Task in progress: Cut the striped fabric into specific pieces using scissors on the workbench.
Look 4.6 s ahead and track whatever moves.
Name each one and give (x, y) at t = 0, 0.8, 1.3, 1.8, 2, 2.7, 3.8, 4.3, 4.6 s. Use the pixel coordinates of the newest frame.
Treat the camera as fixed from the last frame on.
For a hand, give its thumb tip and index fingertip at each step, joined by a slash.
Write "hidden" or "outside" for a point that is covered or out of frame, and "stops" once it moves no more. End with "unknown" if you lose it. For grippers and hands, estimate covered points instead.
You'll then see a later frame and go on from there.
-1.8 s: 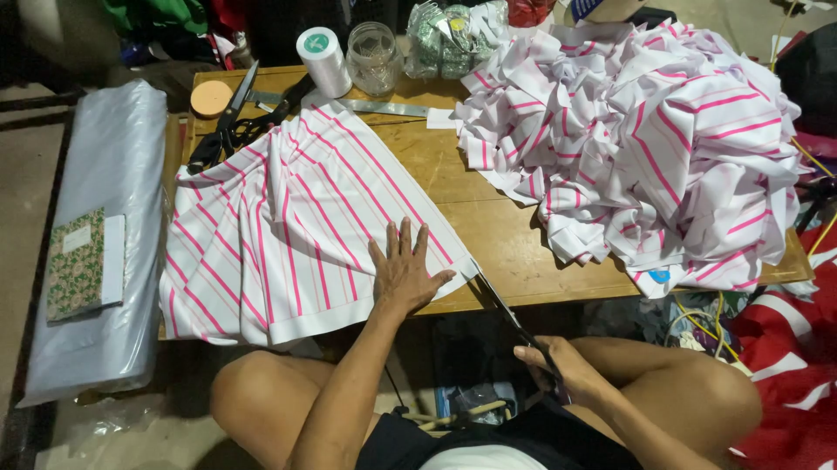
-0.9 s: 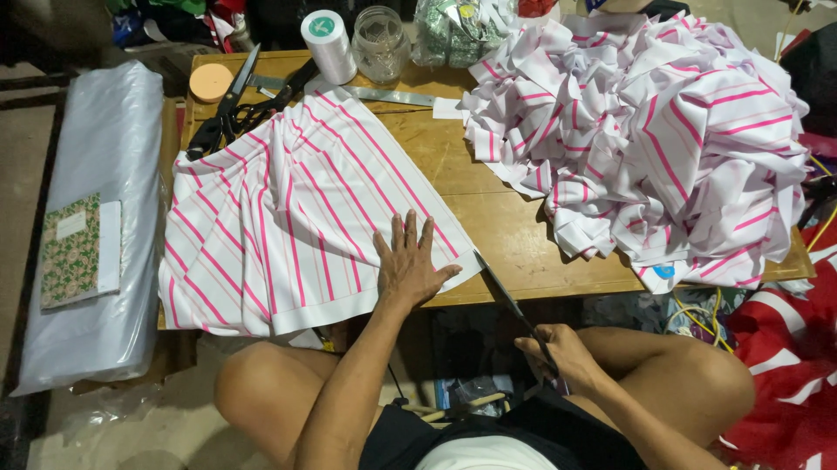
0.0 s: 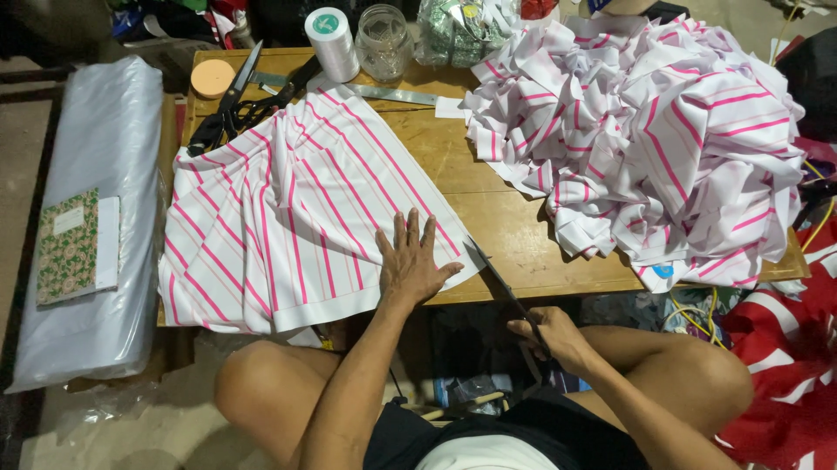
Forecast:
black tailor's scissors: (507, 291) (499, 280) (497, 275) (493, 267) (490, 265) (479, 251) (469, 237) (464, 230) (462, 228)
left hand: (465, 262)/(431, 220) (465, 261)/(432, 219) (465, 265)/(433, 221) (467, 267)/(434, 221) (468, 268)/(435, 221) (470, 268)/(436, 222) (462, 272)/(437, 223) (462, 275)/(438, 223) (451, 279)/(439, 225)
right hand: (507, 324)/(526, 337) (498, 312)/(518, 325) (496, 306)/(515, 319) (496, 299)/(512, 310) (488, 294)/(504, 306) (479, 279)/(494, 292) (461, 261)/(482, 276) (464, 256)/(473, 271) (467, 253)/(470, 264)

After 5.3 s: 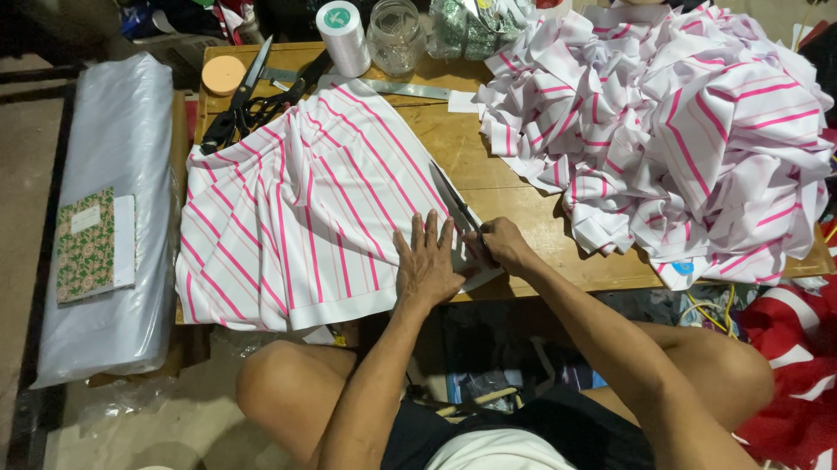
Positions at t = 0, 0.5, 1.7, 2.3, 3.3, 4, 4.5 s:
white fabric piece with pink stripes: (326, 217) (326, 216) (329, 216) (332, 226) (341, 234) stops
black tailor's scissors: (466, 213) (461, 206) (462, 199) (473, 205) (513, 263) (483, 243) (482, 243)
left hand: (459, 278)/(451, 220) (461, 276)/(451, 220) (471, 271)/(447, 217) (441, 216)/(413, 176) (451, 244)/(415, 198) (450, 248)/(413, 202) (450, 251)/(412, 204)
right hand: (473, 242)/(469, 248) (467, 233)/(469, 240) (463, 224)/(477, 239) (499, 234)/(501, 229) (509, 296)/(533, 307) (472, 264)/(496, 278) (479, 266)/(494, 281)

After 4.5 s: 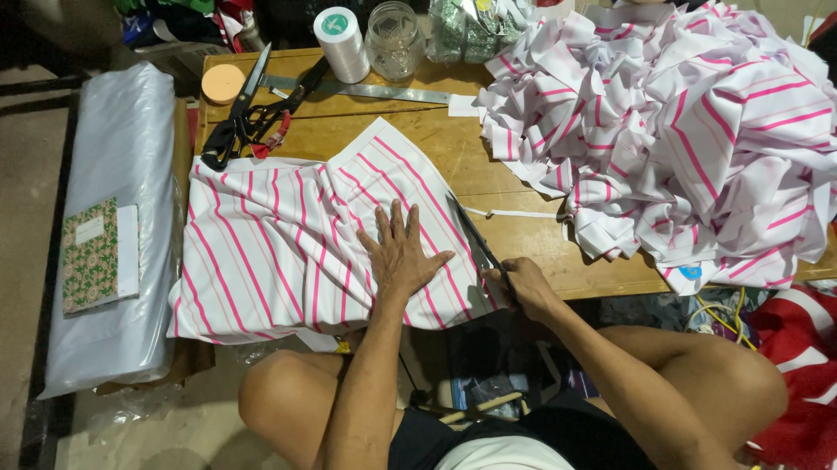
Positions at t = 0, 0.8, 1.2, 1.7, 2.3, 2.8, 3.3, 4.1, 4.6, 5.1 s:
black tailor's scissors: (484, 247) (476, 236) (474, 227) (472, 224) (469, 218) (466, 210) (460, 199) (462, 196) (453, 186) (448, 181)
right hand: (481, 270)/(497, 285) (473, 261)/(488, 274) (470, 254)/(488, 269) (470, 249)/(485, 263) (467, 243)/(484, 255) (468, 232)/(479, 241) (457, 217)/(476, 230) (466, 220)/(481, 229) (457, 209)/(472, 219) (450, 201)/(465, 210)

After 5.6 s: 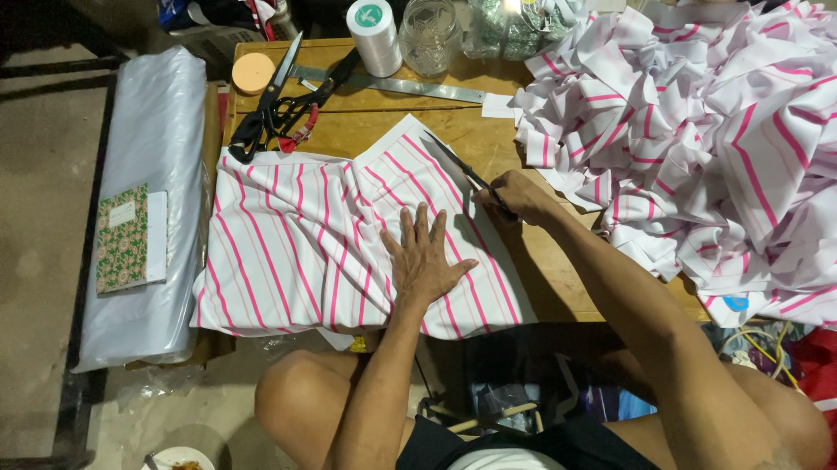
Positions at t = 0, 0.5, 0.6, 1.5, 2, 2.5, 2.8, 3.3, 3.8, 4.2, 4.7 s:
white fabric piece with pink stripes: (361, 241) (361, 241) (361, 241) (362, 243) (361, 242) (361, 243) (361, 243) (366, 252) (370, 268) (370, 275) (375, 268)
black tailor's scissors: (472, 175) (468, 171) (467, 170) (467, 173) (458, 162) (455, 159) (456, 160) (521, 206) (558, 262) (558, 250) (553, 251)
right hand: (473, 198)/(489, 206) (471, 192)/(485, 203) (472, 189)/(483, 199) (472, 196)/(484, 205) (464, 181)/(470, 193) (457, 177)/(470, 190) (454, 176)/(471, 188) (552, 242)/(548, 234) (600, 301)/(595, 289) (602, 270)/(601, 270) (585, 280)/(584, 277)

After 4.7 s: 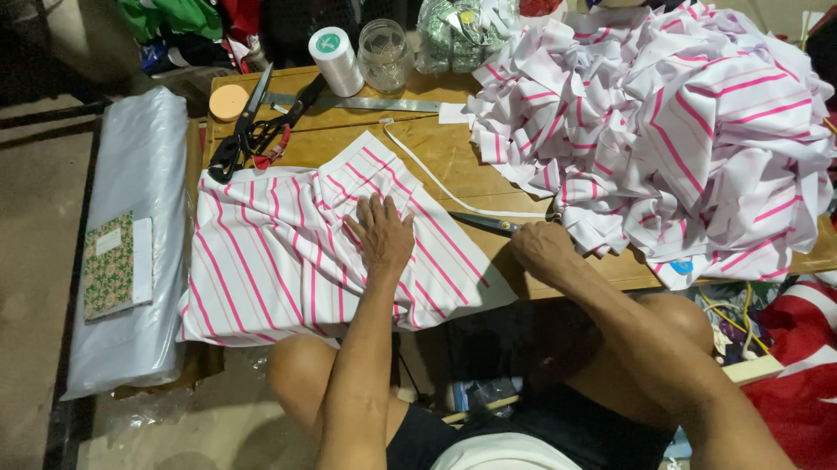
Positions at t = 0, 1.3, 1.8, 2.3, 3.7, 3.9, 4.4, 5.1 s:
white fabric piece with pink stripes: (340, 252) (323, 237) (344, 239) (345, 239) (391, 212) (376, 220) (354, 220) (344, 222)
thin white fabric strip: (447, 193) outside hidden hidden hidden hidden hidden hidden
left hand: (411, 218)/(387, 199) outside (580, 309)/(556, 316) unknown
right hand: (533, 250)/(532, 248) (453, 291)/(443, 278) (444, 288)/(436, 263) (451, 297)/(442, 251) (500, 168)/(512, 136) (461, 256)/(457, 230) (452, 304)/(441, 265) (458, 327)/(445, 287)

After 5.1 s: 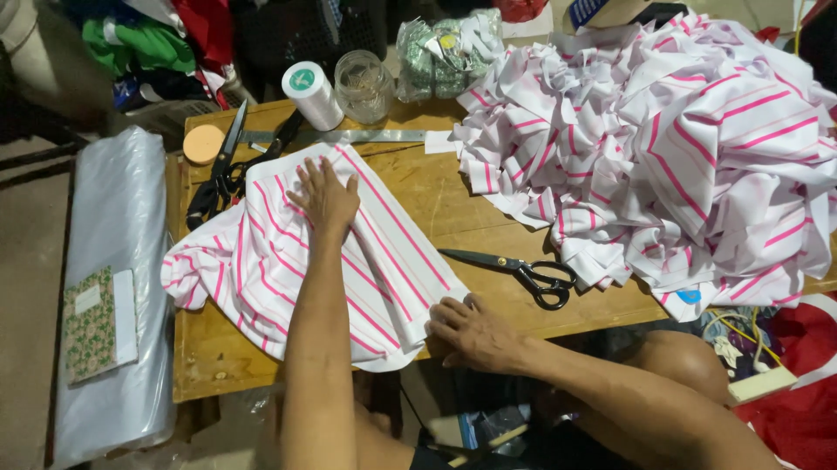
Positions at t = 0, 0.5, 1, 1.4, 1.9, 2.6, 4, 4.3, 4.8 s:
white fabric piece with pink stripes: (320, 258) (319, 239) (320, 241) (318, 242) stops
black tailor's scissors: (511, 265) (511, 265) (513, 249) (510, 298) (516, 351) (507, 326) (491, 314) (483, 306) (476, 300)
left hand: (353, 171)/(326, 158) (371, 211)/(341, 189) (450, 262)/(415, 232) (447, 260)/(416, 231) (443, 265)/(416, 234) (444, 267)/(420, 236) stops
right hand: (446, 360)/(430, 320) (488, 295)/(492, 282) (551, 276)/(545, 257) (534, 323)/(522, 322) (518, 369)/(540, 382) (505, 347)/(526, 358) (495, 343)/(519, 355) (486, 333)/(508, 346) (476, 324)/(496, 335)

